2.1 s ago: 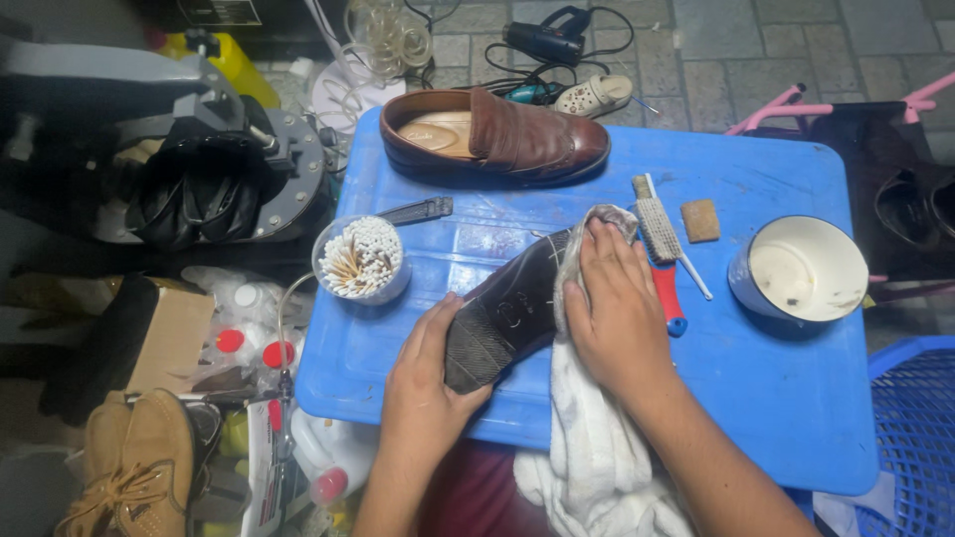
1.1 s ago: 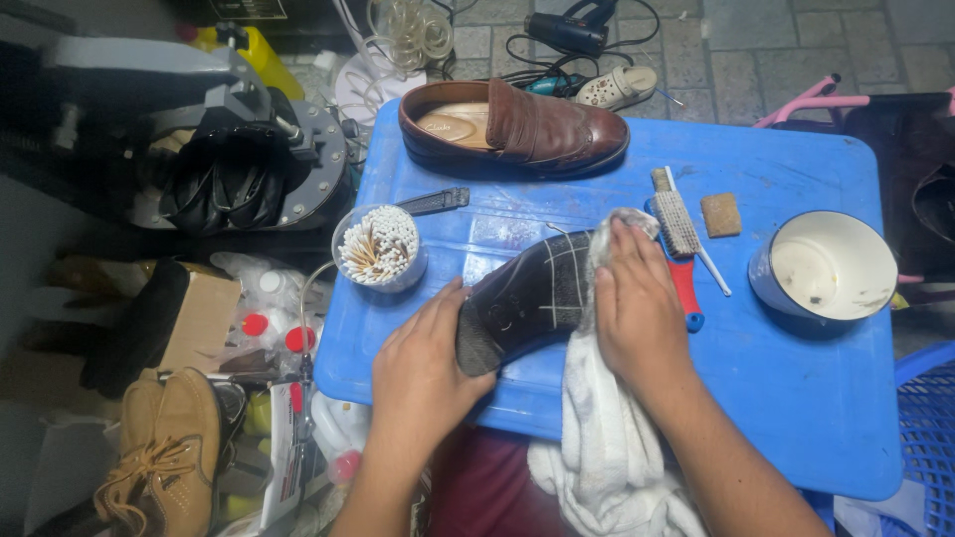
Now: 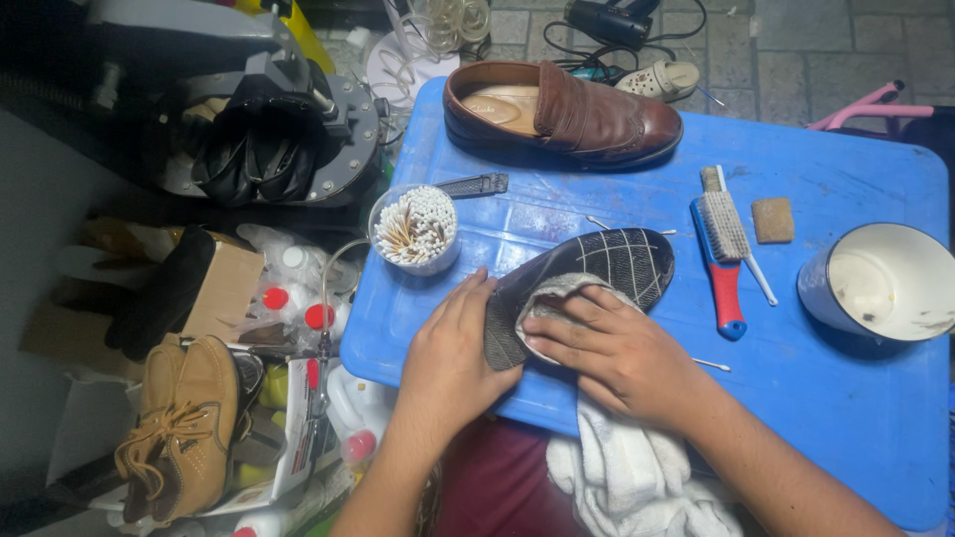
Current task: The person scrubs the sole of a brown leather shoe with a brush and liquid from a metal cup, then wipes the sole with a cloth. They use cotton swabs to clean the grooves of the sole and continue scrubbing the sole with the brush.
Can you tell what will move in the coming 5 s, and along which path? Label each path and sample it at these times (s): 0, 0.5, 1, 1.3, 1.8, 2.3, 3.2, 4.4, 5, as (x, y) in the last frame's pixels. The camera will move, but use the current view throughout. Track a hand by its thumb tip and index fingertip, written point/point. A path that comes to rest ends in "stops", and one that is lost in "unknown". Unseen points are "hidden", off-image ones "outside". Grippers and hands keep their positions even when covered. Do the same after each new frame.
white cloth: (627, 455) (607, 458) (589, 445) (588, 453) (605, 450) (593, 441) (608, 460) (605, 448) (598, 425)
left hand: (517, 367)/(488, 279) (520, 372)/(493, 263) (530, 375)/(458, 274) (513, 369)/(443, 265) (515, 367)/(456, 269) (512, 366)/(464, 274) (514, 372)/(458, 273) (510, 376)/(459, 273) (512, 370)/(449, 271)
right hand: (574, 375)/(530, 334) (535, 343)/(508, 286) (538, 300)/(525, 269) (517, 311)/(495, 272) (527, 335)/(521, 315) (499, 287)/(506, 273) (527, 334)/(530, 316) (548, 354)/(519, 325) (567, 305)/(582, 243)

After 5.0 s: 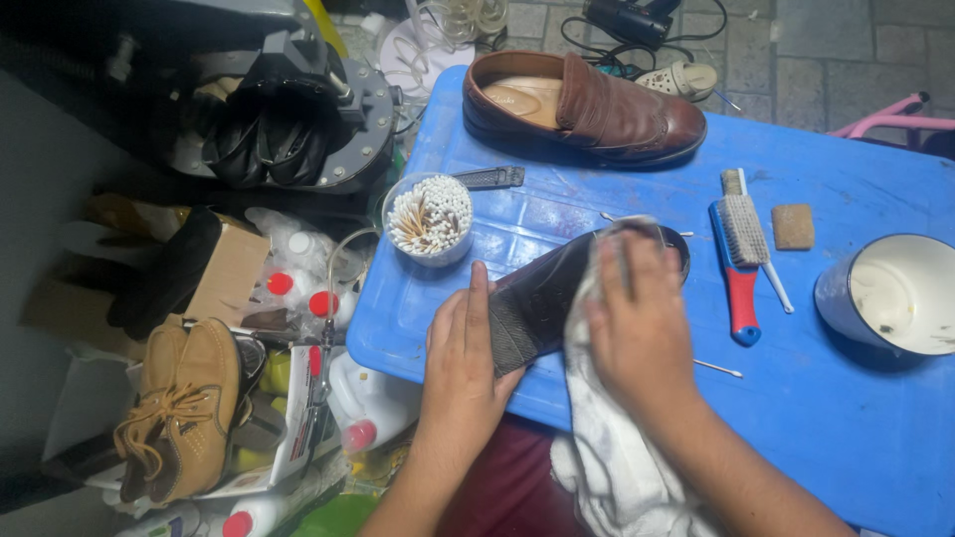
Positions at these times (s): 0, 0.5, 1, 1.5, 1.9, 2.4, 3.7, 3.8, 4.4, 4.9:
white cloth: (615, 425) (632, 416) (611, 438) (644, 419) (636, 471) (644, 431) (666, 447) (664, 446) (643, 486) (653, 458)
left hand: (527, 367)/(470, 265) (524, 360)/(446, 263) (528, 357)/(456, 257) (541, 346)/(465, 262) (541, 345)/(464, 262) (544, 347)/(477, 272) (544, 369)/(496, 301) (542, 369)/(498, 300) (543, 356)/(485, 294) (527, 354)/(481, 282)
right hand: (586, 304)/(604, 242) (633, 266)/(660, 215) (579, 348)/(642, 279) (630, 278)/(684, 223) (554, 339)/(555, 278) (676, 274)/(685, 231) (702, 285)/(712, 242) (677, 275)/(686, 232) (633, 372)/(620, 337) (632, 303)/(629, 272)

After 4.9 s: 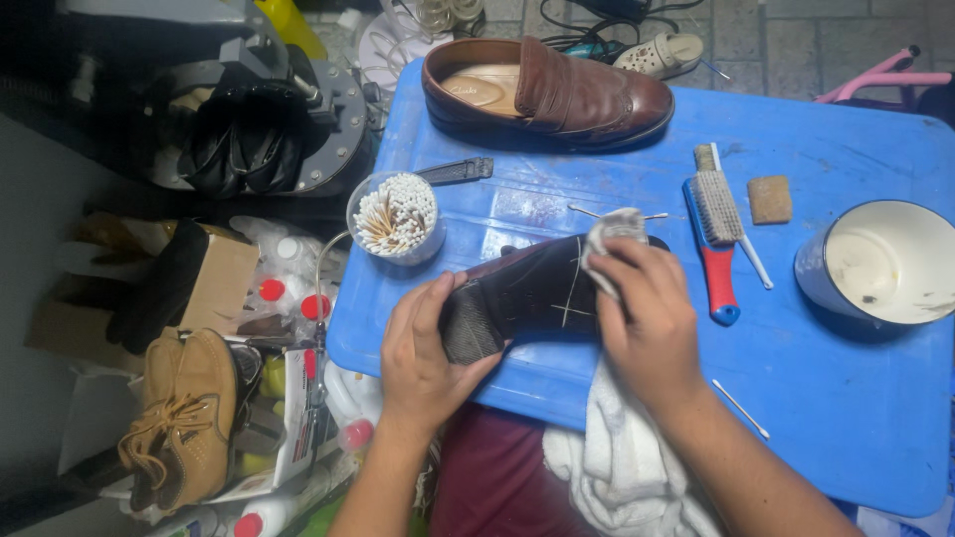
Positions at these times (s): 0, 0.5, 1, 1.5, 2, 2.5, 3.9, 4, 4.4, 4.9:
brown leather shoe with black grid-patterned sole: (545, 291) (552, 287) (557, 311) (539, 317) (559, 315) (549, 306) (555, 306) stops
white cloth: (627, 445) (606, 468) (643, 436) (629, 444) (616, 466) (631, 429) (605, 464) (604, 464) (609, 462) (615, 442)
left hand: (502, 346)/(443, 277) (501, 346)/(439, 262) (504, 366)/(458, 326) (511, 370)/(462, 336) (512, 367)/(449, 318) (506, 371)/(453, 296) (504, 301)/(436, 251) (492, 290)/(436, 250) stops
right hand: (604, 289)/(597, 258) (550, 351)/(532, 317) (683, 292)/(688, 276) (638, 300)/(638, 291) (547, 343)/(541, 321) (660, 295)/(669, 286) (556, 349)/(557, 342) (545, 354)/(550, 345) (568, 339)/(572, 324) (607, 326)/(613, 309)

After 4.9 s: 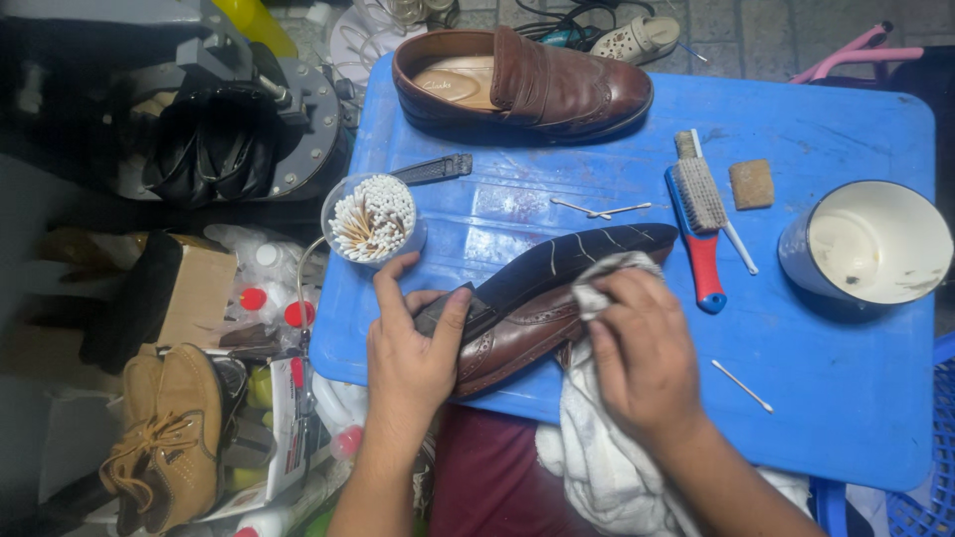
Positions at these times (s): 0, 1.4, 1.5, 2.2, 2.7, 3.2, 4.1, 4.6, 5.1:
brown leather shoe with black grid-patterned sole: (537, 301) (478, 307) (479, 306) (485, 310) (482, 303) (483, 299) (506, 300) (489, 299) (487, 295)
small bunch of cotton swabs: hidden hidden hidden hidden hidden (382, 201) (625, 235) (632, 261) (632, 261)
cotton swab: hidden hidden hidden hidden hidden hidden hidden (677, 252) (677, 309)
left hand: (465, 295)/(412, 257) (442, 361)/(367, 307) (442, 360)/(367, 306) (442, 356)/(368, 291) (440, 356)/(369, 286) (442, 355)/(372, 285) (444, 371)/(403, 278) (499, 351)/(476, 243) (492, 345)/(455, 243)
right hand: (591, 326)/(596, 308) (395, 219)/(382, 210) (388, 218)/(377, 210) (396, 223)/(378, 214) (390, 204)/(378, 201) (414, 182)/(405, 173) (660, 249)/(664, 241) (697, 264)/(708, 268) (694, 315)/(702, 310)

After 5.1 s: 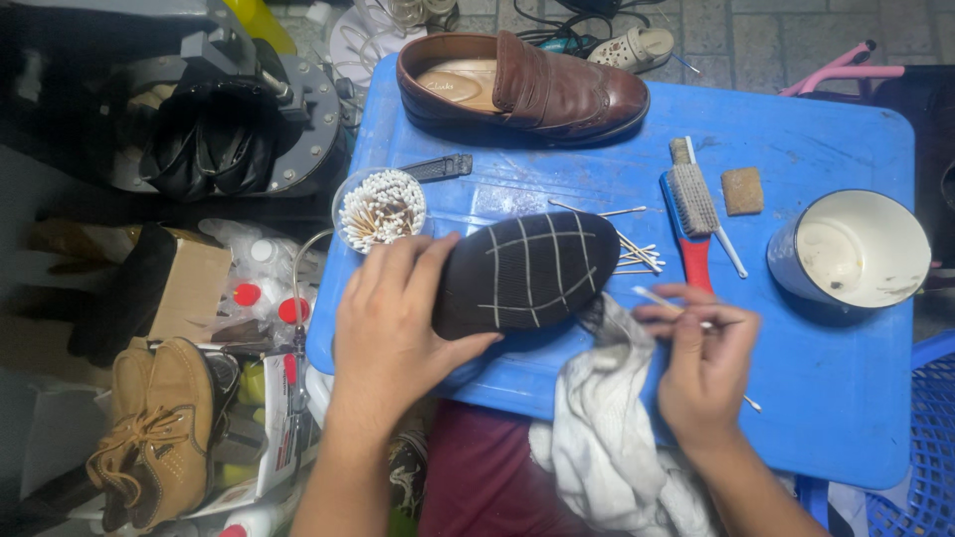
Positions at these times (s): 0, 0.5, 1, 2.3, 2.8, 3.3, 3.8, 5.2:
cotton swab: (671, 307) (570, 238) (538, 238) (532, 248) (532, 254) hidden hidden (579, 283)
left hand: (489, 342)/(454, 239) (503, 351)/(473, 250) stops
right hand: (688, 314)/(696, 309) (569, 235)/(585, 231) (538, 229)/(557, 229) (525, 243)/(525, 246) (524, 255)/(526, 254) (519, 279)/(524, 270) (512, 304)/(518, 292) (571, 280)/(572, 286)

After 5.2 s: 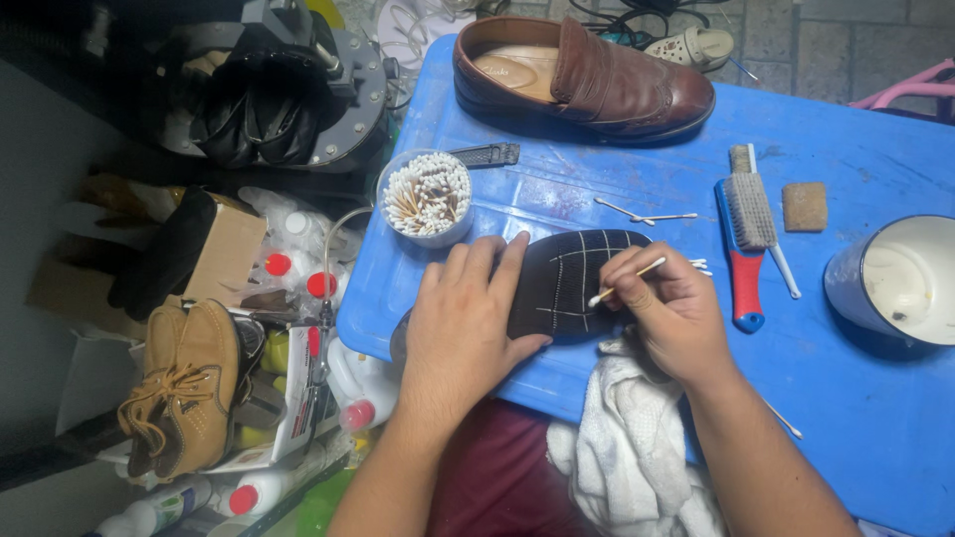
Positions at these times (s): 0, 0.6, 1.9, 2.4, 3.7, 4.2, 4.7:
cotton swab: (627, 282) (648, 249) (629, 219) hidden (615, 213) (617, 207) (608, 218)
cotton swab: (624, 210) (624, 210) (656, 176) (660, 179) hidden (637, 187) (637, 187)
cotton swab: (666, 216) (666, 216) hidden (656, 182) hidden hidden (632, 194)
right hand: (619, 279)/(619, 285) (647, 254)/(643, 241) (650, 219)/(659, 204) (672, 199)/(681, 191) (620, 221)/(612, 193) (614, 213)/(611, 202) (596, 225)/(596, 212)

